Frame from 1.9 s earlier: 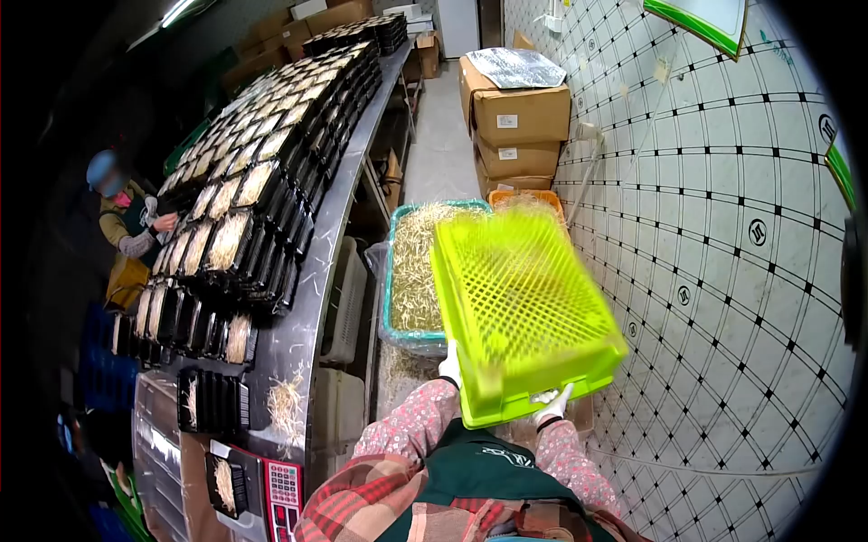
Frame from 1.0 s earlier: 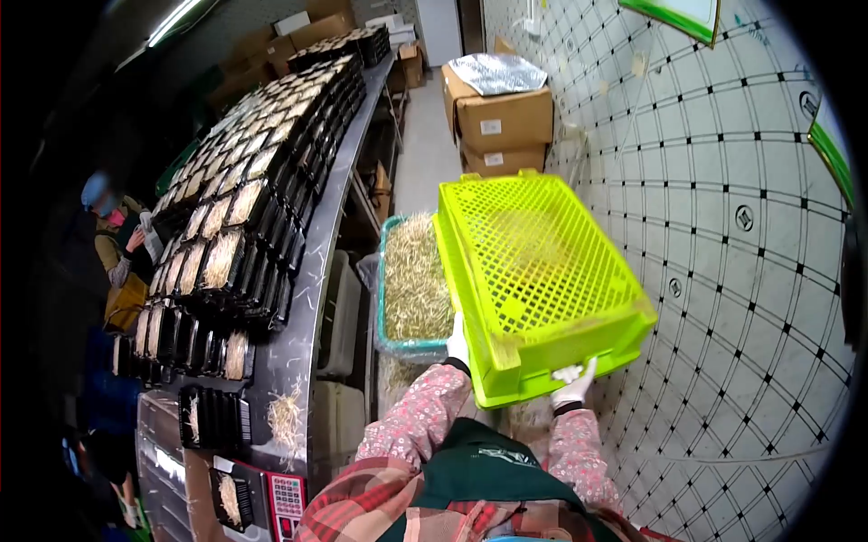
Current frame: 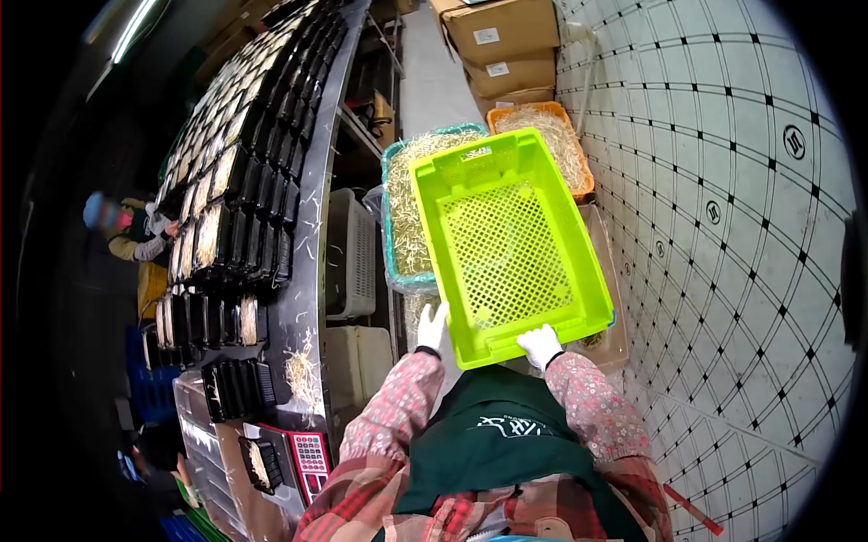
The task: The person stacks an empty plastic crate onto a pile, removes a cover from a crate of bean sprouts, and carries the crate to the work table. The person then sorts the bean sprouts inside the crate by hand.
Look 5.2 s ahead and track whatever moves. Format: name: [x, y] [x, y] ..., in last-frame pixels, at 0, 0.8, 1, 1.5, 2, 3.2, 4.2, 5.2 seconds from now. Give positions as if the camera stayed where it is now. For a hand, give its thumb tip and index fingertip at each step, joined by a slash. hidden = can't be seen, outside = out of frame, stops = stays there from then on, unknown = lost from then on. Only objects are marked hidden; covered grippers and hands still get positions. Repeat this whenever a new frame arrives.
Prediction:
lime green perforated plastic crate: [510, 249] [505, 252] [505, 252] [495, 242] [482, 223] [495, 217] [509, 236] [496, 237]
left hand: [444, 306]/[426, 301] [455, 316]/[455, 315] [458, 316]/[457, 311] [433, 227]/[419, 211] [433, 229]/[417, 213] [433, 229]/[422, 216] stops
right hand: [525, 346]/[524, 345] [584, 342]/[583, 354] [584, 340]/[579, 350] [507, 299]/[500, 290] [484, 205]/[490, 190] [494, 193]/[495, 177] [476, 278]/[481, 264] [545, 324]/[562, 319]

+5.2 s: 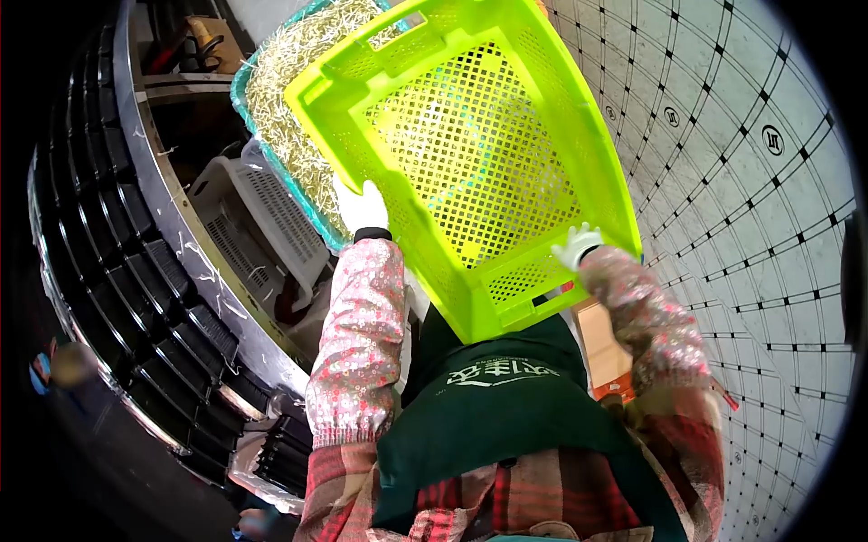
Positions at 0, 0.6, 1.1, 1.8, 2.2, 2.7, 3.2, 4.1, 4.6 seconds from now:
lime green perforated plastic crate: [468, 163] [468, 163] [470, 158] [477, 150] [554, 124] outside [571, 113] [465, 153] [463, 155]
left hand: [367, 180]/[336, 166] [365, 183]/[338, 167] [366, 183]/[334, 170] [384, 178]/[353, 159] [405, 275]/[431, 268] [416, 309]/[440, 261] [491, 350]/[495, 296] [428, 315]/[404, 303] [437, 286]/[429, 274]
right hand: [557, 244]/[573, 226] [547, 240]/[555, 238] [486, 296]/[483, 289] [552, 302]/[544, 283] [676, 312]/[670, 292] [797, 382]/[805, 339] [676, 288]/[653, 278] [518, 322]/[510, 309] [584, 332]/[620, 312]

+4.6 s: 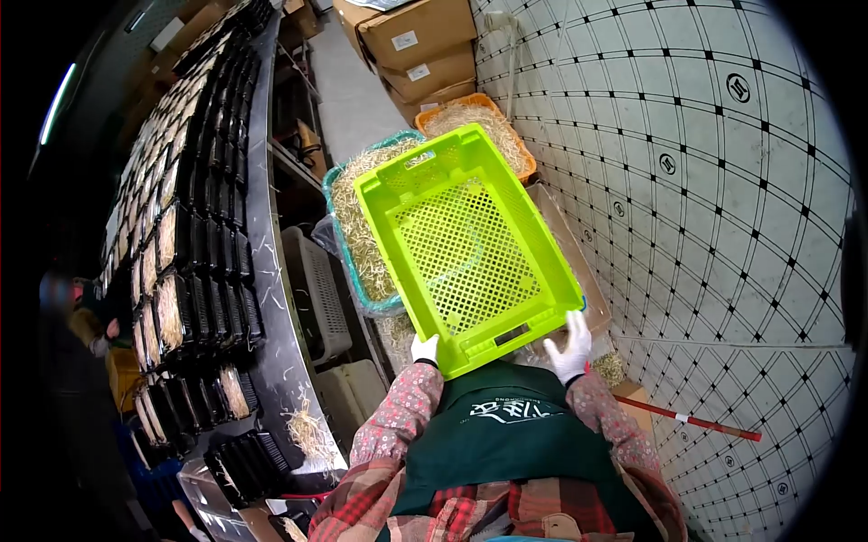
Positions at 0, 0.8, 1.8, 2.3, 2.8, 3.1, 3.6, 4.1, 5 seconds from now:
lime green perforated plastic crate: [467, 252] [458, 224] outside outside outside hidden hidden hidden hidden
deep green plastic crate: hidden hidden hidden hidden [563, 493] [563, 493] [564, 492] [606, 532] hidden
left hand: [436, 334]/[431, 326] [411, 311]/[397, 290] [385, 307]/[383, 314] [465, 177]/[469, 177] [494, 351]/[490, 346] [572, 365]/[570, 363] [620, 407]/[618, 402] [639, 493]/[617, 478] outside
right hand: [549, 342]/[572, 313] [512, 311]/[504, 303] [559, 341]/[558, 344] [491, 294]/[491, 292] [545, 480]/[534, 484] [511, 511]/[497, 510] [545, 511]/[541, 508] outside unknown

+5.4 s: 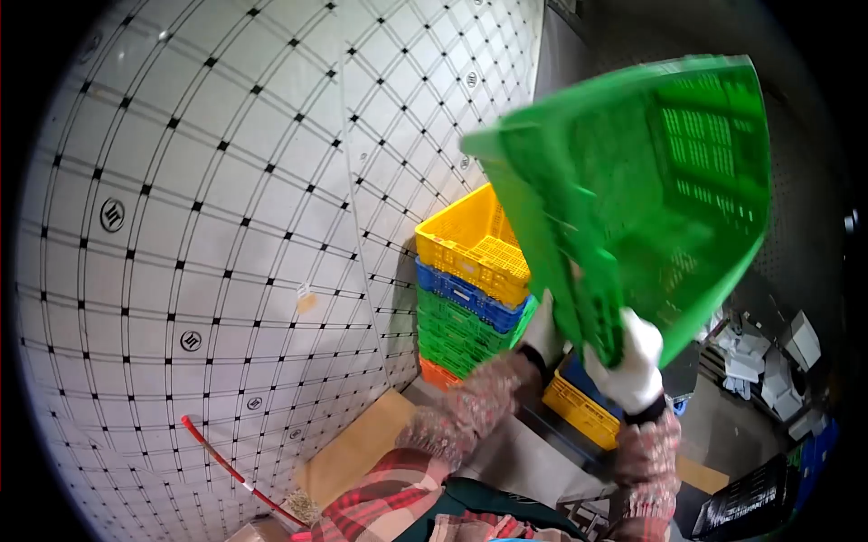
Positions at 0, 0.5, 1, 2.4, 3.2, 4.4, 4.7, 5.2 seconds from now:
deep green plastic crate: [624, 210] [528, 173] [537, 180] [560, 229] stops
silver foil cover: [678, 370] [678, 370] [678, 370] [630, 352] [664, 321] [576, 207] [583, 215] [583, 215]
blue crate of bean sprouts: [597, 383] [597, 383] [597, 383] [597, 383] [597, 383] [597, 383] [597, 383] [627, 365]
left hand: [552, 288]/[581, 289] [457, 231]/[430, 216] [500, 175]/[498, 167] [637, 345]/[633, 356] [658, 333]/[658, 300] [493, 164]/[475, 162] [599, 155]/[595, 137] [611, 300]/[604, 301]
right hand: [595, 345]/[602, 312] [522, 229]/[520, 220] [522, 171]/[525, 161] [675, 394]/[680, 402] [718, 315]/[720, 316] [623, 339]/[618, 336] [602, 385]/[599, 387] [680, 378]/[679, 383]

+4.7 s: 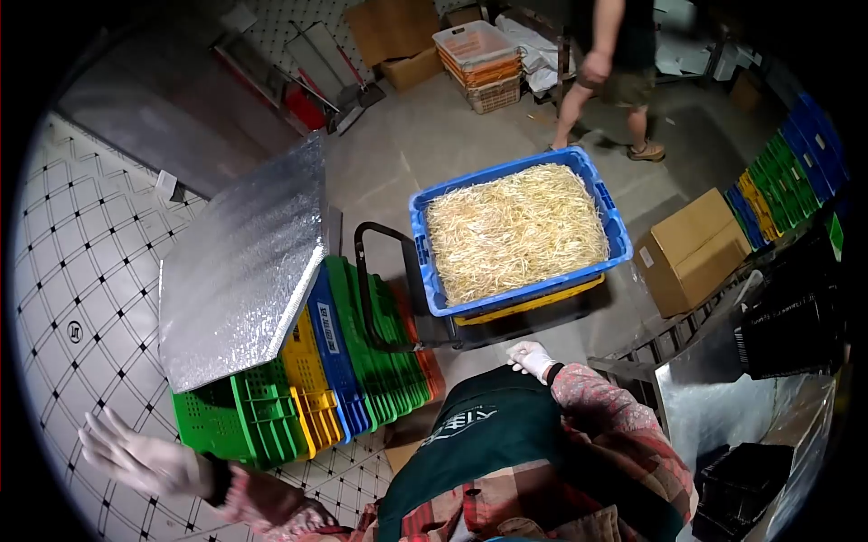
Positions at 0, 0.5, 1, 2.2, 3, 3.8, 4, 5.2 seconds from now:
blue crate of bean sprouts: [518, 233] [518, 215] [514, 217] [534, 341] [528, 419] [600, 516] [641, 537] hidden
left hand: [121, 455]/[92, 437] [412, 264]/[407, 263] [411, 227]/[420, 245] [399, 372]/[414, 363] [443, 490]/[454, 480] outside outside unknown
right hand: [510, 353]/[508, 354] [597, 230]/[600, 234] [584, 184]/[595, 193] [629, 310]/[636, 303] [593, 325]/[595, 313] [586, 397]/[567, 377] [601, 457]/[577, 439] unknown

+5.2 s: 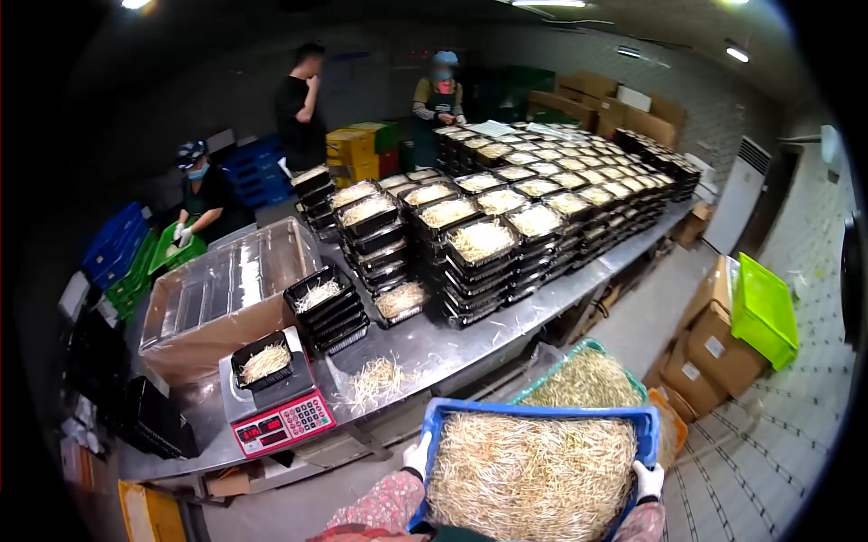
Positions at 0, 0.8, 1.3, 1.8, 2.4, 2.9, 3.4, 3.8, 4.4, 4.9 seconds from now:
blue crate of bean sprouts: [536, 474] [546, 438] [540, 443] [534, 449] [544, 443] [567, 456] [576, 450] [584, 408] [571, 372] [564, 359]
left hand: [428, 434]/[433, 443] [460, 447]/[458, 466] unknown
right hand: [636, 466]/[642, 463] [612, 456]/[632, 438] unknown

